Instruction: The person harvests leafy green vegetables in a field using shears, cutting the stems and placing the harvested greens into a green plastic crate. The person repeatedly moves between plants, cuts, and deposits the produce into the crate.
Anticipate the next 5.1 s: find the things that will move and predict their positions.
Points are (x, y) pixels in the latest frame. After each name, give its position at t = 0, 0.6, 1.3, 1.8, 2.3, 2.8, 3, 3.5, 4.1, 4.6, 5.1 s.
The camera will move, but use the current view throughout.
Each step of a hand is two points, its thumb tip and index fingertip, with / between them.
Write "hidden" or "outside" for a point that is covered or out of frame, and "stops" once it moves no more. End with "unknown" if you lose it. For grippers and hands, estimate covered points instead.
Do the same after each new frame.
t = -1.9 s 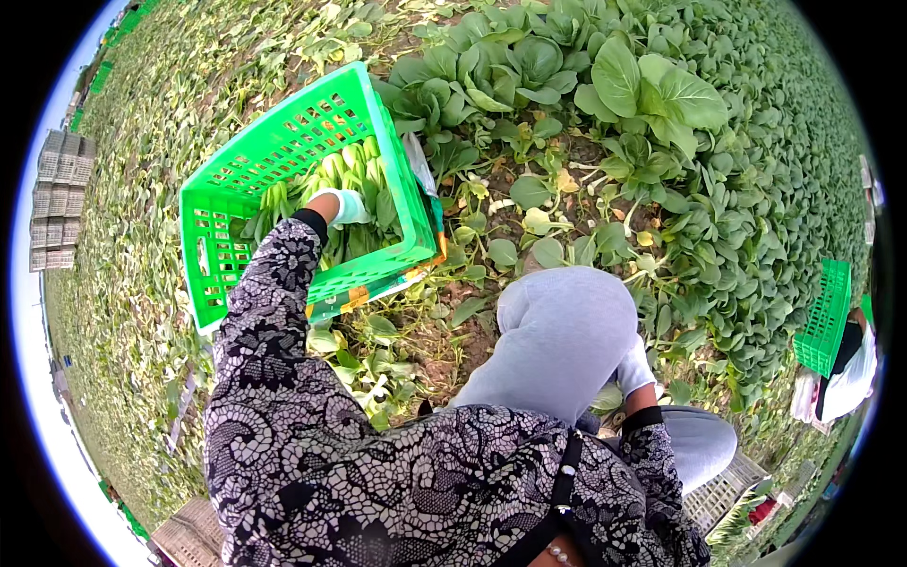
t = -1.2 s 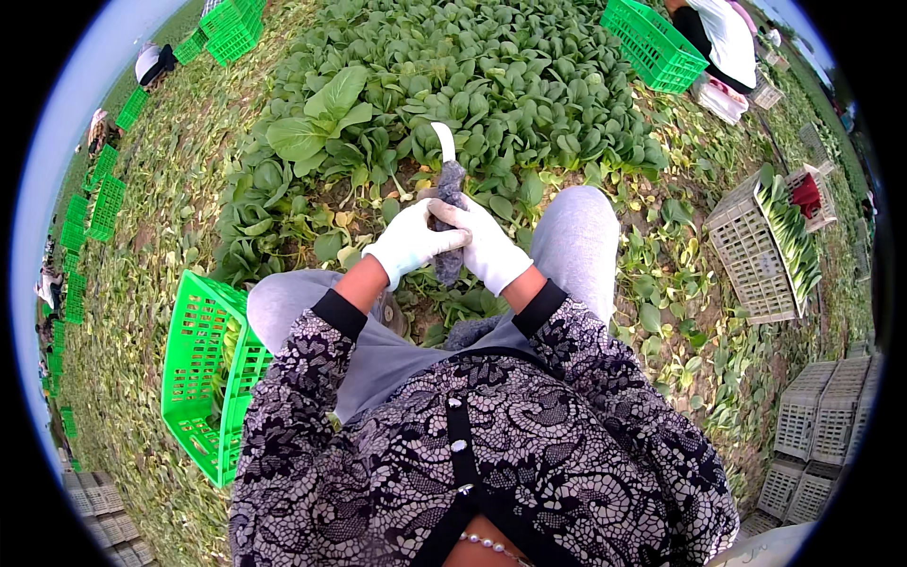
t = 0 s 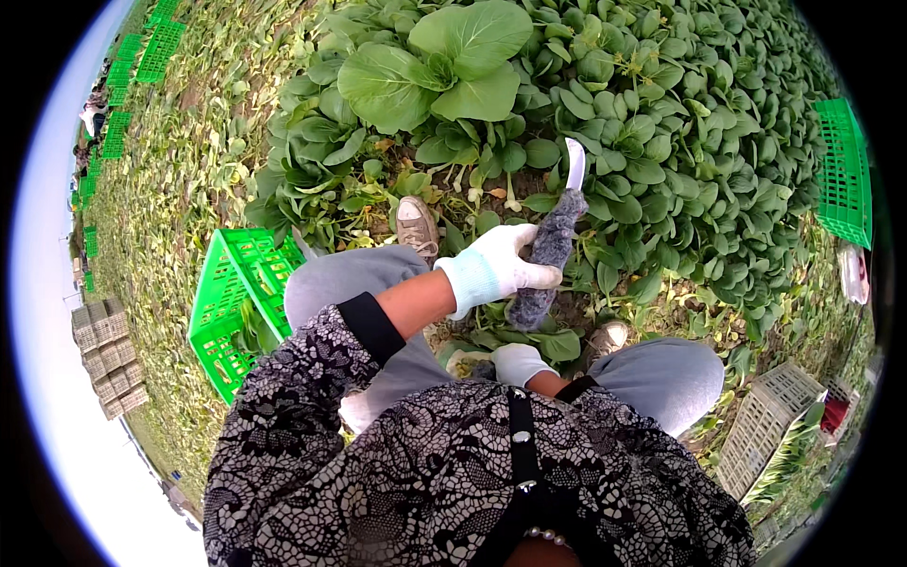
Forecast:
curved knife with gray cloth-wrapped handle: (556, 234) (543, 186) (540, 231) (531, 198) (527, 175) (528, 196) (521, 168) (512, 162) (516, 193) (425, 150) (390, 143)
bunch of bok choy: (451, 146) (451, 146) (451, 146) (438, 144) (438, 150) (441, 141) (425, 141) (428, 147) (405, 185) (354, 145) (331, 158)
low stool with gray cloth padding: (479, 369) (500, 333) stops
left hand: (563, 280)/(547, 252) (542, 229)/(526, 187) (536, 192)/(563, 178) (472, 165)/(477, 156) (480, 163)/(475, 148) (455, 164)/(454, 159) (467, 150)/(467, 138) (458, 147)/(466, 124) (421, 182)/(422, 177) (367, 133)/(368, 117) (342, 160)/(342, 158)
right hand: (499, 370)/(500, 369) (590, 209)/(554, 182) (528, 217)/(535, 213) (527, 214)/(534, 208) (519, 188)/(528, 188) (516, 202)/(528, 204) (513, 181)/(525, 182) (502, 176)/(511, 178) (508, 210)/(522, 202) (427, 165)/(440, 158) (390, 156)/(404, 156)

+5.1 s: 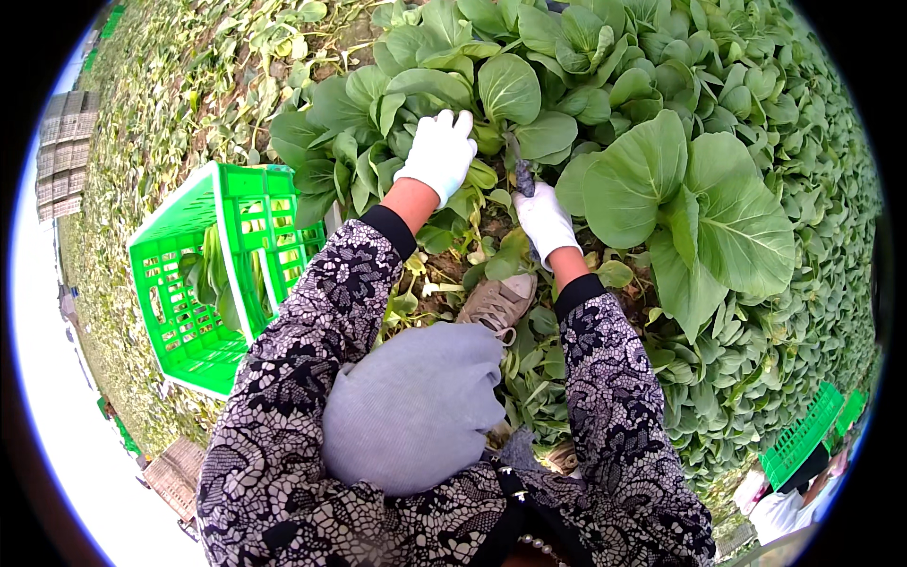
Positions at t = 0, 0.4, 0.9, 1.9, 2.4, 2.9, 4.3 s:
curved knife with gray cloth-wrapped handle: (523, 174) (510, 174) (520, 232) (754, 475) (762, 497) (762, 523) hidden
bunch of bok choy: (461, 163) (454, 155) (450, 151) (656, 502) (672, 521) outside (172, 247)
left hand: (458, 157)/(459, 151) (447, 158)/(454, 149) (429, 159)/(437, 151) (629, 497)/(671, 455) (667, 509)/(707, 478) (657, 557)/(674, 523) (173, 247)/(164, 249)
right hand: (515, 194)/(525, 199) (500, 186)/(508, 193) (510, 245)/(522, 240) (735, 486)/(754, 452) (734, 511)/(748, 478) (724, 551)/(786, 460) (609, 318)/(608, 306)

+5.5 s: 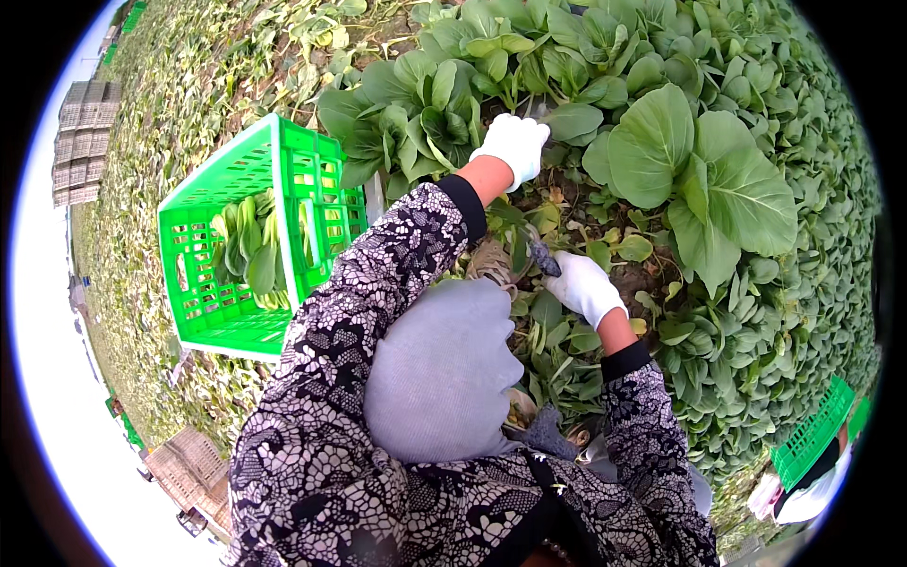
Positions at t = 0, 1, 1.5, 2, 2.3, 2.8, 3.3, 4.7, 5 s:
curved knife with gray cloth-wrapped handle: (543, 258) (497, 158) (493, 163) (486, 164) (500, 177) (483, 165) (490, 168) (578, 171) (675, 163)
bunch of bok choy: (432, 106) (435, 105) (425, 122) (421, 125) (419, 127) (421, 127) (422, 128) (477, 110) (530, 158)
left hand: (532, 151)/(540, 129) (462, 133)/(475, 110) (432, 147)/(442, 126) (425, 153)/(439, 127) (426, 156)/(436, 129) (431, 156)/(437, 131) (431, 141)/(431, 132) (478, 136)/(477, 112) (526, 187)/(528, 139)
right hand: (549, 277)/(557, 264) (491, 171)/(503, 172) (486, 175)/(498, 179) (481, 179)/(491, 181) (489, 193)/(494, 195) (473, 175)/(480, 176) (482, 184)/(496, 184) (557, 183)/(562, 182) (641, 162)/(648, 135)

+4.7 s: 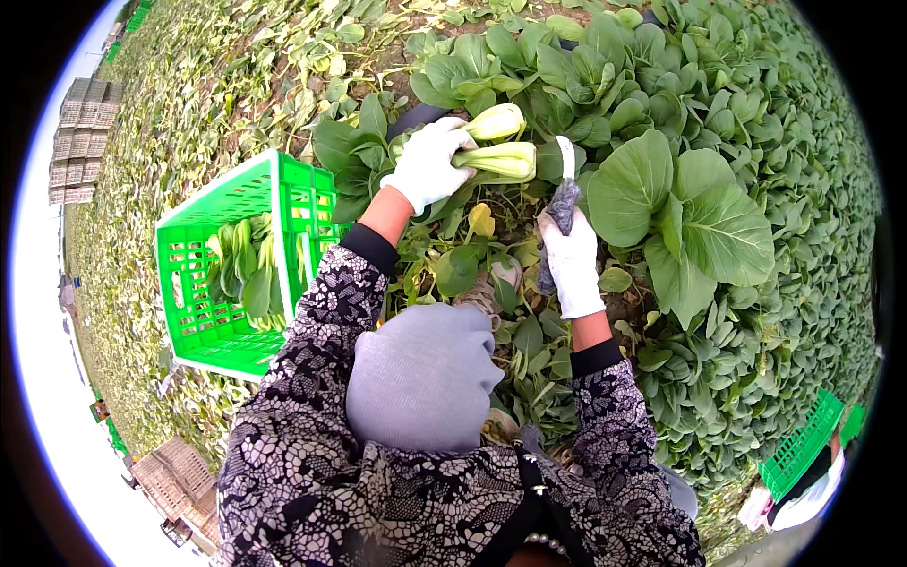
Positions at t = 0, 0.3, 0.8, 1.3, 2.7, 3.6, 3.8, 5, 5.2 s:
curved knife with gray cloth-wrapped handle: (563, 206) (652, 206) (671, 216) (632, 294) (441, 221) (421, 204) (423, 207) (411, 190) (407, 189)
bunch of bok choy: (468, 147) (518, 200) (502, 261) (246, 214) hidden hidden hidden hidden hidden
left hand: (469, 173)/(468, 149) (513, 228)/(516, 183) (484, 271)/(506, 237) (244, 210)/(228, 180) (385, 186)/(380, 168) (371, 187)/(371, 183) stops
right hand: (543, 217)/(547, 215) (618, 208)/(627, 178) (638, 249)/(656, 234) (613, 309)/(617, 297) (437, 243)/(447, 234) (424, 227)/(424, 224) (420, 221)/(430, 222) (407, 204)/(416, 204) (405, 203)/(414, 203)

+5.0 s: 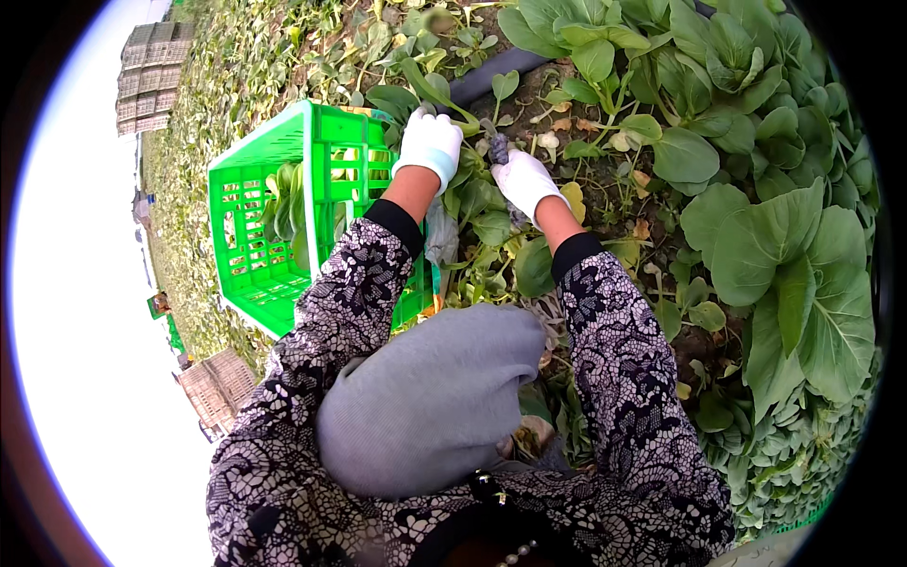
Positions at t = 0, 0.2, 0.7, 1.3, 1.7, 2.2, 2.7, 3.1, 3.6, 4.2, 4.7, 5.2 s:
curved knife with gray cloth-wrapped handle: (499, 150) (495, 149) (594, 167) (767, 371) (695, 345) (668, 328) (672, 320) (671, 343) (685, 330) (684, 351) (672, 337) (667, 366)
bunch of bok choy: (429, 111) (430, 112) (504, 118) (648, 283) (267, 242) (385, 161) hidden hidden hidden hidden hidden hidden
large broad-leafed bok choy: (791, 288) (791, 288) (791, 288) (791, 288) (791, 288) (791, 288) (791, 288) (791, 288) (787, 189) (701, 215) (535, 232) (403, 308)
left hand: (444, 142)/(445, 138) (446, 145)/(446, 142) (494, 133)/(496, 114) (620, 314)/(643, 173) (311, 235)/(296, 181) (379, 146)/(375, 137) (349, 139)/(334, 143) (714, 360)/(720, 355) (761, 231)/(789, 226) (716, 246)/(715, 238) (573, 219)/(565, 210) (407, 321)/(398, 306)
right hand: (492, 168)/(505, 168) (491, 166)/(502, 165) (572, 179)/(583, 180) (721, 393)/(743, 309) (650, 362)/(699, 285) (638, 342)/(646, 329) (663, 320)/(662, 313) (699, 329)/(694, 321) (683, 334)/(679, 320) (678, 348)/(673, 337) (659, 333)/(661, 324) (660, 372)/(663, 363)

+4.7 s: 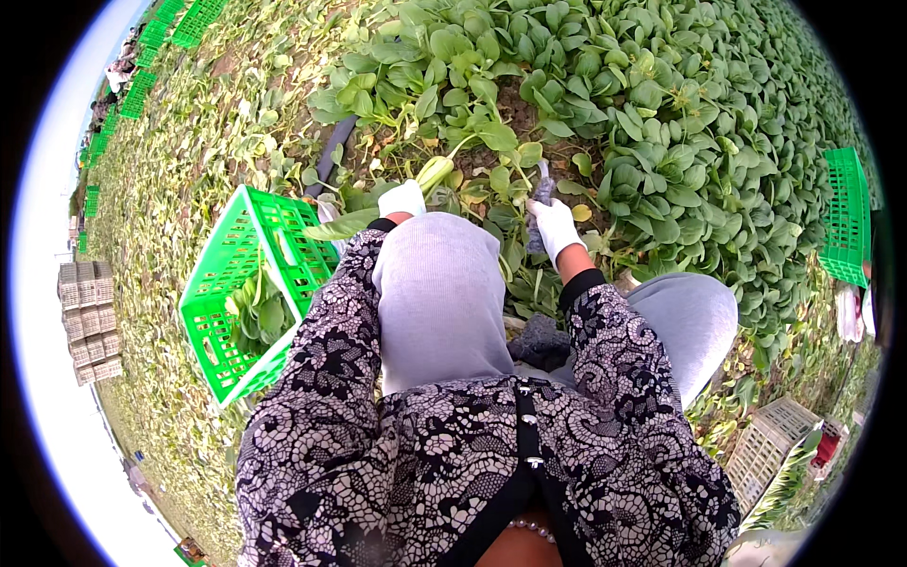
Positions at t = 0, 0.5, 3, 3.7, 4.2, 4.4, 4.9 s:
curved knife with gray cloth-wrapped handle: (541, 198) (552, 210) hidden (494, 101) (482, 104) (496, 112) (487, 93)
large broad-leafed bok choy: (390, 201) (376, 374) hidden hidden hidden hidden hidden
bunch of bok choy: hidden hidden (521, 112) (438, 103) (432, 104) (429, 105) (434, 90)
left hand: (416, 192)/(411, 194) (388, 385)/(375, 382) (499, 121)/(514, 106) (427, 109)/(431, 100) (420, 107)/(427, 100) (418, 106)/(425, 101) (432, 78)/(438, 73)
right hand: (527, 201)/(530, 203) (550, 215)/(552, 215) (506, 155)/(512, 150) (486, 106)/(494, 113) (474, 112)/(489, 117) (488, 120)/(497, 124) (477, 99)/(486, 100)

